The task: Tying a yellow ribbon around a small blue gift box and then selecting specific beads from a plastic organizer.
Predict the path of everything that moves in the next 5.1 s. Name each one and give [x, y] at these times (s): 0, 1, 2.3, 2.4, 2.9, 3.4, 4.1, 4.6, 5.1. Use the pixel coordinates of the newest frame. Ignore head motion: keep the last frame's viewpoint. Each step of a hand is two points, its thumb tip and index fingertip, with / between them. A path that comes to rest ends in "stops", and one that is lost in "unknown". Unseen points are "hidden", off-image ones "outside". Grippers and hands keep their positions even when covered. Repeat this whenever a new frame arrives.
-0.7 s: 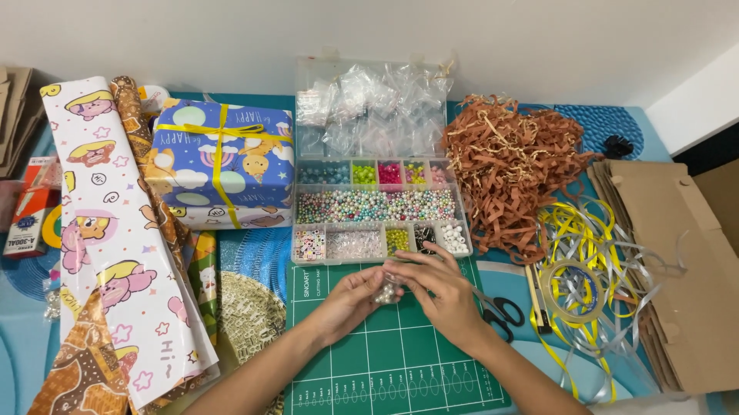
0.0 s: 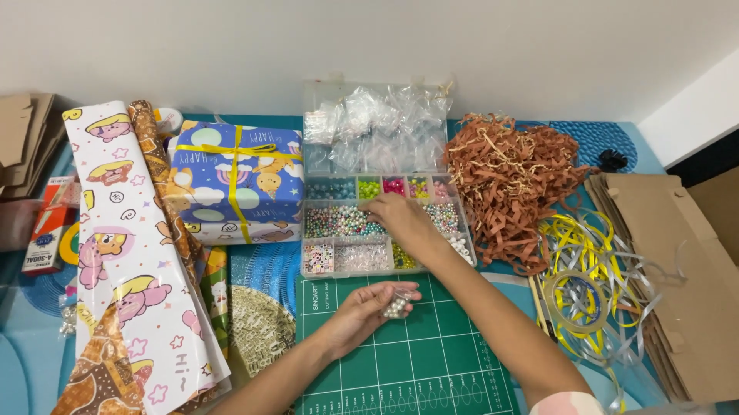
right hand: [369, 220]/[360, 206] [389, 224]/[385, 213] [380, 221]/[381, 215] [380, 219]/[379, 214] [409, 264]/[404, 252] [407, 288]/[393, 273] [379, 229]/[364, 211] [403, 211]/[391, 204] [385, 221]/[381, 213]

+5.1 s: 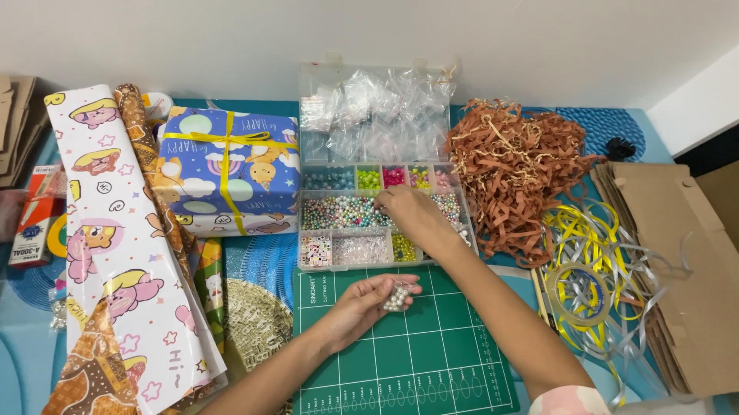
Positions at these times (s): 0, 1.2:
right hand: [386, 213]/[382, 205] [403, 285]/[396, 271]

